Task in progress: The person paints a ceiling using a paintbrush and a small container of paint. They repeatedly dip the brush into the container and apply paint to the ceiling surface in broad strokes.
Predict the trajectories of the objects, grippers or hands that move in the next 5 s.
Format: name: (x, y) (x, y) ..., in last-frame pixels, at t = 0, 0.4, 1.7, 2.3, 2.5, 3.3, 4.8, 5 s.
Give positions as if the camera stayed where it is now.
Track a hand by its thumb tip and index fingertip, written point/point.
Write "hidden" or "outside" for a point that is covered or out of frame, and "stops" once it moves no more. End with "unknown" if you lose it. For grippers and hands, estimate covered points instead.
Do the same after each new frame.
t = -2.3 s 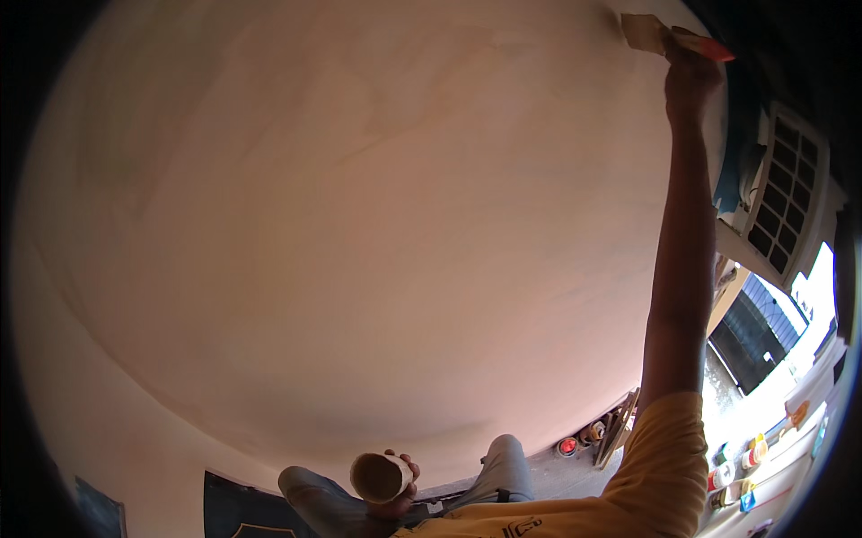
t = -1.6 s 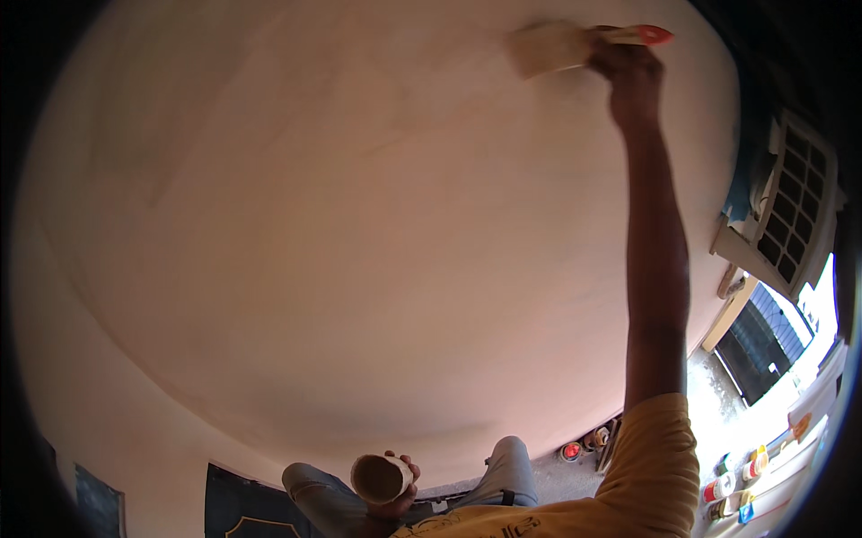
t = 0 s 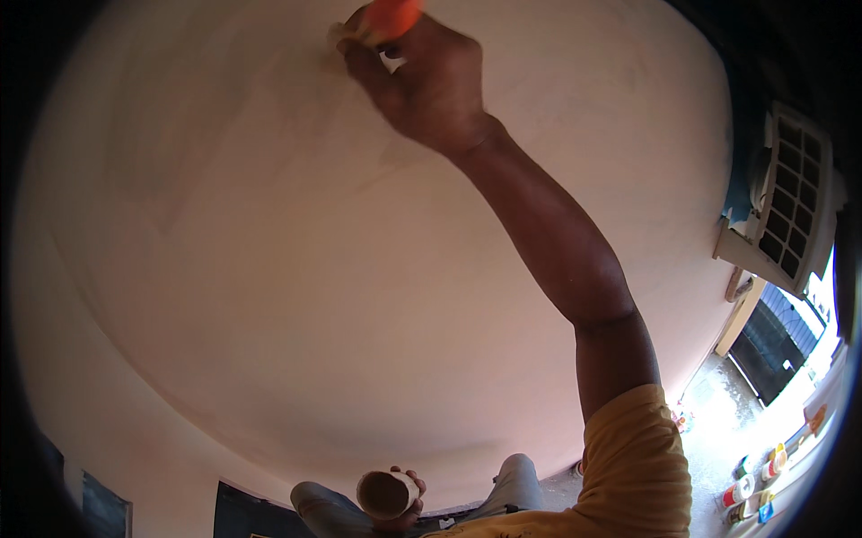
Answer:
paintbrush with red-tipped handle: (366, 28) (667, 70) (625, 133) (709, 131) (617, 161) (553, 159) (527, 273) (637, 191)
small paint cup: (385, 494) (402, 483) (399, 480) (384, 486) stops
left hand: (368, 482)/(393, 470) (390, 475)/(413, 461) (392, 468)/(414, 456) (376, 472)/(400, 459) (373, 476)/(397, 463) stops
right hand: (375, 30)/(376, 18) (681, 71)/(676, 63) (642, 126)/(637, 119) (702, 130)/(709, 129) (631, 165)/(635, 149) (568, 159)/(573, 139) (539, 263)/(543, 254) (645, 197)/(644, 189)

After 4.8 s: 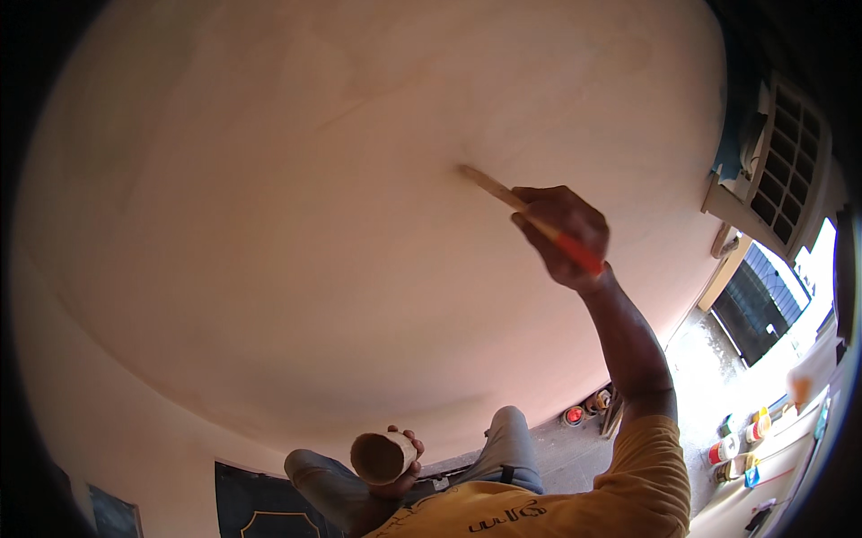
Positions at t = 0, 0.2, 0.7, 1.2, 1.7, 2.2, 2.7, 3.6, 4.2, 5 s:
paintbrush with red-tipped handle: (523, 211) (638, 129) (480, 261) (615, 149) (633, 160) (469, 326) (498, 365) (435, 366) (546, 369) (437, 440)
small paint cup: (381, 457) (380, 457) (381, 457) (384, 455) (388, 450) (389, 444) (378, 458) (386, 479) (392, 495) (381, 499)
left hand: (367, 445)/(391, 429) (369, 444)/(391, 429) (366, 445)/(393, 429) (373, 446)/(394, 432) (380, 431)/(400, 416) (377, 430)/(397, 415) (368, 440)/(389, 424) unknown
right hand: (536, 200)/(541, 190) (648, 136)/(646, 128) (489, 265)/(494, 254) (608, 164)/(615, 158) (620, 164)/(627, 160) (465, 331)/(475, 324) (516, 358)/(510, 357) (443, 363)/(441, 362) (563, 364)/(563, 353) (440, 447)/(435, 438)

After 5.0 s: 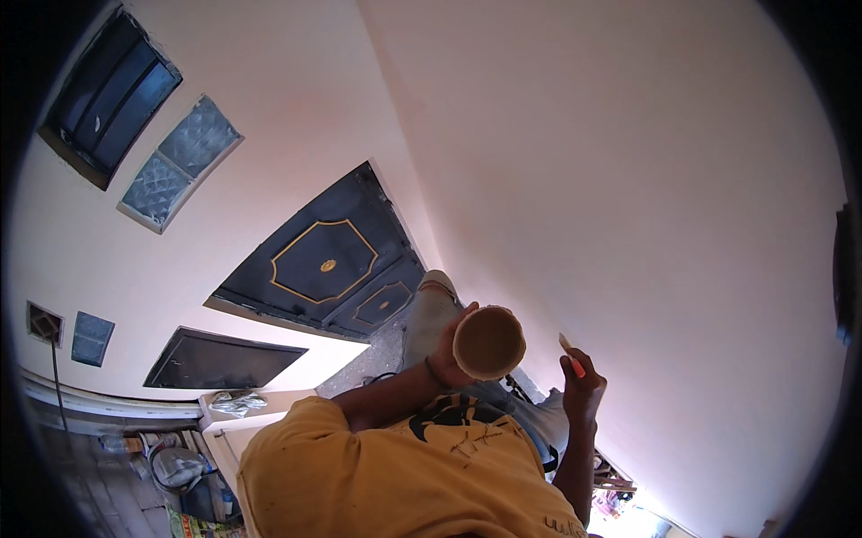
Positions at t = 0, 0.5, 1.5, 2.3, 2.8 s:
paintbrush with red-tipped handle: (571, 355) (543, 353) (616, 292) (628, 263) (610, 281)
small paint cup: (488, 343) (493, 322) (632, 331) (611, 290) (597, 266)
left hand: (472, 306)/(506, 313) (477, 284)/(510, 291) (627, 223)/(645, 255) (649, 237)/(659, 271) (638, 242)/(650, 276)
right hand: (564, 362)/(571, 352) (538, 357)/(543, 350) (604, 295)/(617, 278) unknown

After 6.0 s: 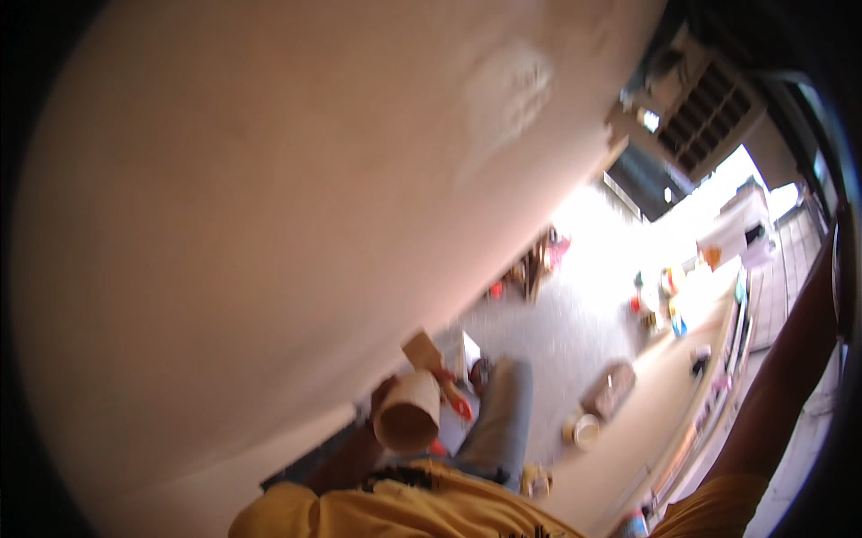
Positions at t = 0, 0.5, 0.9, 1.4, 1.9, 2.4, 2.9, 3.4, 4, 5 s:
paintbrush with red-tipped handle: (438, 373) (428, 366) (432, 364) (441, 377) (509, 330) (539, 324) (398, 422) (375, 406) (356, 403) (414, 377)
small paint cup: (408, 416) (409, 383) (415, 378) (401, 370) (389, 373) (372, 400) (364, 387) (371, 383) (369, 385) (361, 384)
left hand: (391, 365)/(443, 371) (394, 342)/(440, 343) (395, 344)/(438, 344) (378, 349)/(419, 343) (361, 359)/(399, 353) (328, 373)/(364, 369) (322, 361)/(360, 354) (324, 358)/(357, 349) (320, 358)/(351, 348) (318, 361)/(347, 351)

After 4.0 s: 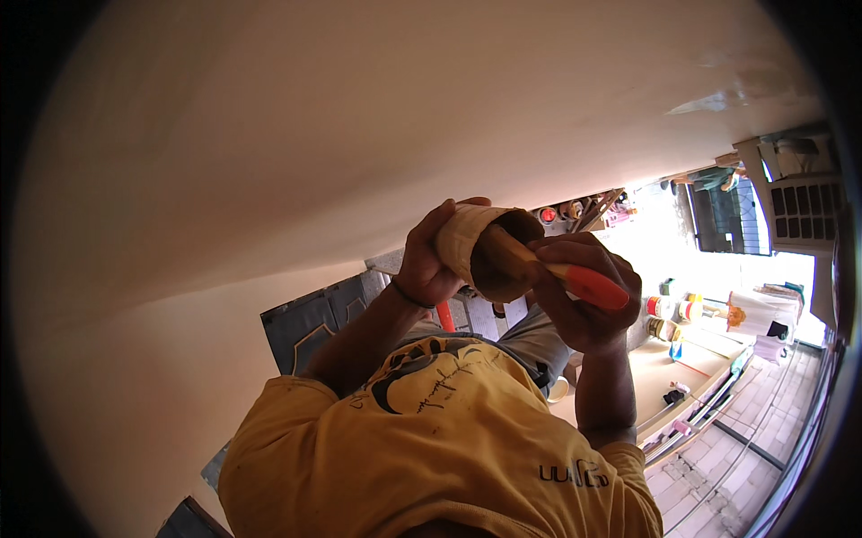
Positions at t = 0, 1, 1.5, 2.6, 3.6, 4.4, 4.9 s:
paintbrush with red-tipped handle: (539, 266) (595, 262) (568, 273) (599, 229) hidden hidden hidden
small paint cup: (492, 252) (485, 247) (484, 240) (489, 204) (467, 241) (414, 247) (412, 246)
left hand: (445, 201)/(487, 203) (444, 202)/(483, 204) (442, 203)/(482, 206) (445, 189)/(483, 189) (417, 235)/(455, 225) (365, 252)/(406, 235) (359, 252)/(399, 229)
right hand: (529, 269)/(548, 251) (628, 263)/(635, 257) (574, 295)/(584, 278) (648, 238)/(627, 241) unknown

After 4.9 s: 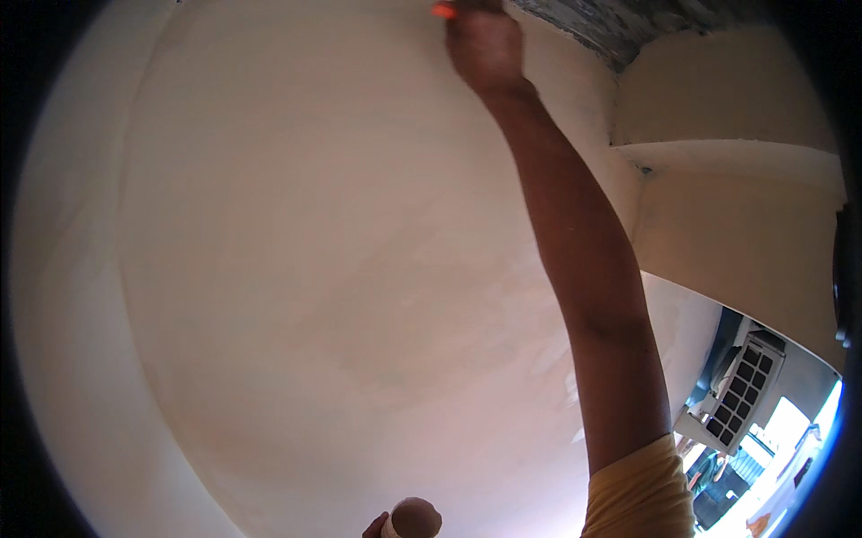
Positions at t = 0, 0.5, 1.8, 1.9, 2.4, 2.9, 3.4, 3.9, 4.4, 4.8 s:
paintbrush with red-tipped handle: (447, 9) (544, 24) outside outside outside outside outside (559, 37) (517, 76) (620, 124)
small paint cup: (414, 521) (404, 523) (392, 524) (384, 525) (385, 527) (370, 528) (372, 529) (389, 531) (406, 531) (428, 533)
left hand: (381, 515)/(407, 512) (386, 529)/(404, 512) (357, 524)/(376, 514) (361, 523)/(377, 514) (355, 525)/(376, 517) (341, 529)/(358, 519) (337, 528)/(356, 518) (363, 530)/(384, 523) (381, 522)/(402, 514) (400, 524)/(422, 517)
right hand: (447, 16)/(448, 8) (569, 23)/(568, 26) outside outside outside outside outside (553, 39)/(558, 26) (520, 75)/(526, 70) (611, 129)/(615, 114)

